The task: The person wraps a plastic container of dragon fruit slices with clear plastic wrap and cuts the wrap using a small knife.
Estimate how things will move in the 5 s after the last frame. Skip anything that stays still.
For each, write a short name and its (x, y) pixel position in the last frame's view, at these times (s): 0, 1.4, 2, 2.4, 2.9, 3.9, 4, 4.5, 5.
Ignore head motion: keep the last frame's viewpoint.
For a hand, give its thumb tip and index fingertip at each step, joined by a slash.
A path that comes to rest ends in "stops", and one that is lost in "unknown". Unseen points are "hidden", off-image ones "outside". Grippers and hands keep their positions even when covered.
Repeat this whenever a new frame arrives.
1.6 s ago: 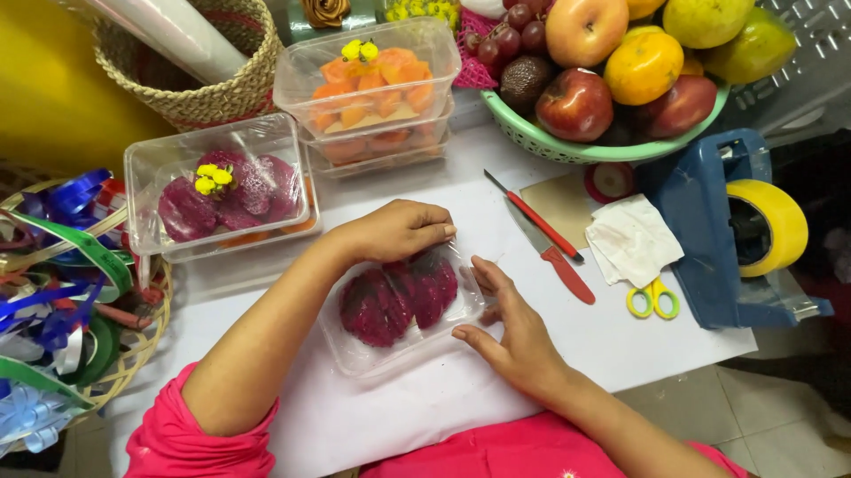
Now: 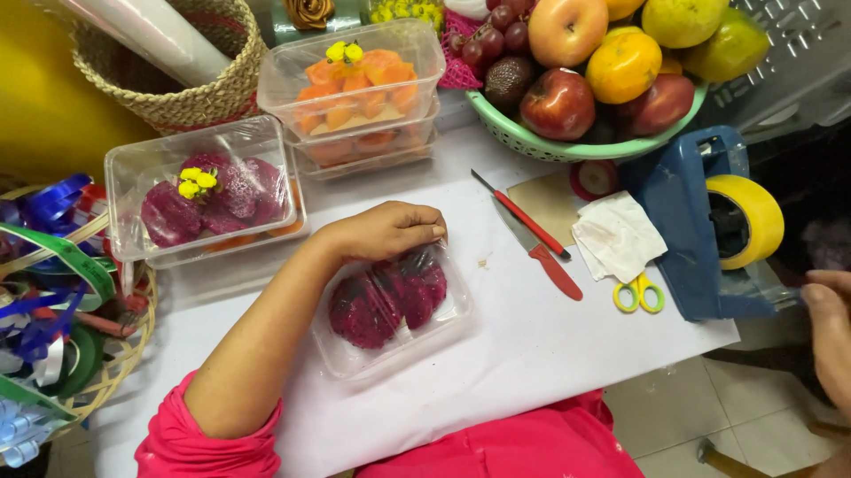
strip of clear adhesive tape: (787, 295) (785, 300) (788, 300) (786, 301) (778, 299) (739, 295) (734, 295) (462, 256) (452, 256)
right hand: (802, 285)/(797, 274) (797, 312)/(802, 310) (799, 311)/(804, 322) (797, 313)/(830, 287) (779, 312)/(800, 298) (798, 340)/(795, 334) (728, 310)/(758, 293) (475, 258)/(470, 230) (455, 273)/(447, 240)

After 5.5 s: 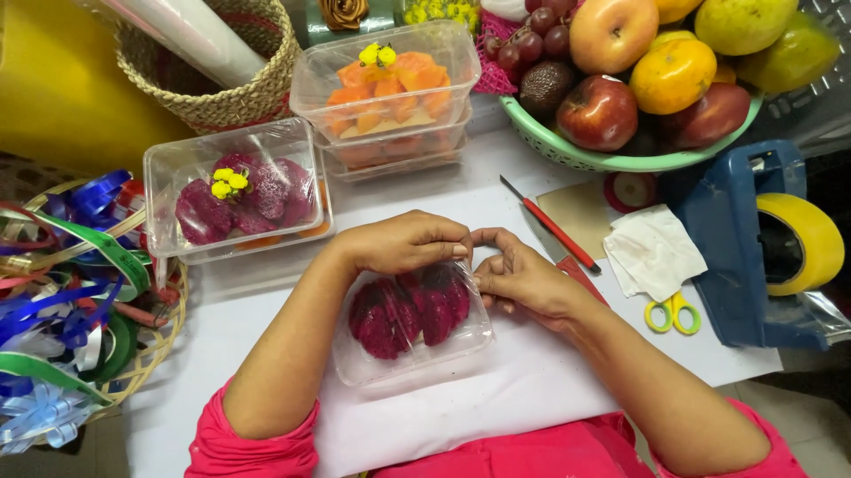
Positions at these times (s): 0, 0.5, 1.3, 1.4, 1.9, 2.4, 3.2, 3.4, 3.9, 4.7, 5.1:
plastic-wrapped clear container of dragon fruit slices: (411, 316) (408, 316) (413, 310) (413, 310) (416, 305) (413, 302) (408, 310) (408, 310) (431, 275) stops
left hand: (463, 248)/(476, 256) (461, 242)/(471, 256) (462, 231)/(468, 243) (463, 229)/(467, 242) (460, 227)/(454, 240) (454, 206)/(456, 226) (338, 306)/(342, 253) (294, 315)/(301, 268) (327, 264)/(354, 226) (393, 314)/(354, 227) (399, 360)/(357, 233)
right hand: (466, 282)/(468, 243) (461, 279)/(466, 243) (485, 282)/(464, 260) (481, 284)/(459, 261) (470, 294)/(457, 269) (486, 313)/(470, 278) (518, 302)/(494, 270) (499, 266)/(486, 229) (497, 220)/(487, 192) (520, 231)/(495, 184) (510, 259)/(521, 186)

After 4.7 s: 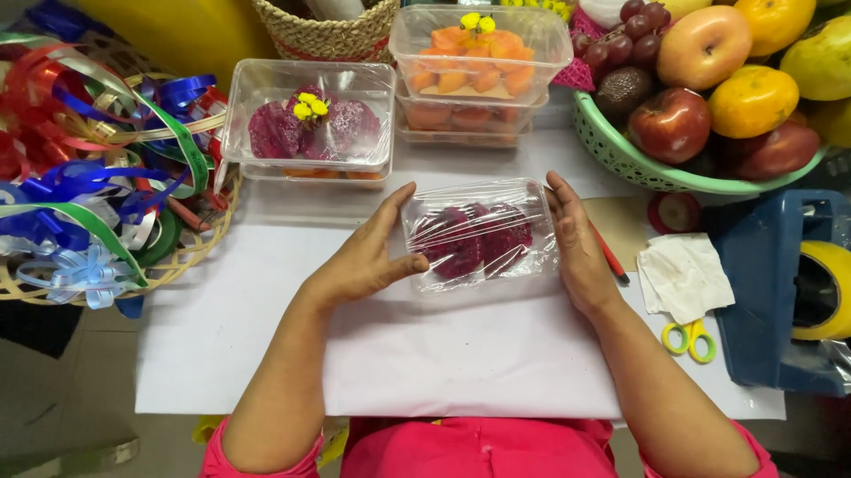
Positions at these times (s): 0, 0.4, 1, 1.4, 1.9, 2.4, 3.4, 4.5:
left hand: (434, 266)/(410, 182) (428, 312)/(416, 185) (417, 327)/(415, 296) (427, 302)/(432, 300) (432, 296)/(432, 299) (435, 294)/(434, 292) (441, 312)/(416, 258) (456, 281)/(473, 217)
right hand: (572, 216)/(552, 174) (554, 242)/(577, 180) (557, 280)/(560, 260) (554, 277)/(559, 275) (547, 286)/(554, 269) (548, 280)/(550, 269) (554, 278)/(555, 270) (558, 246)/(556, 248)

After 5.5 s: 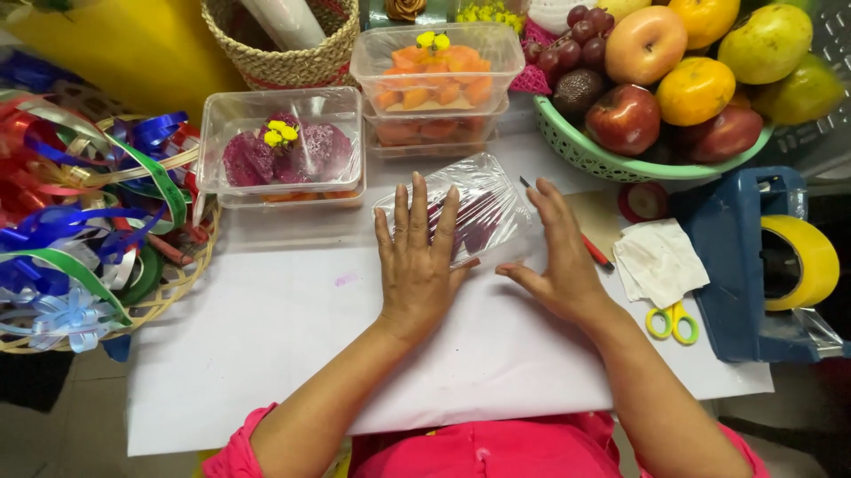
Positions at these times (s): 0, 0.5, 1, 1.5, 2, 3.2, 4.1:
left hand: (472, 261)/(456, 192) (475, 266)/(465, 197) (463, 269)/(458, 173) (460, 268)/(445, 179) (467, 277)/(445, 195) (465, 276)/(441, 197) (477, 272)/(446, 197)
right hand: (498, 262)/(531, 189) (483, 249)/(515, 178) (487, 247)/(522, 176) (491, 245)/(536, 164) (519, 249)/(523, 193) (533, 240)/(538, 191) (474, 260)/(505, 177)

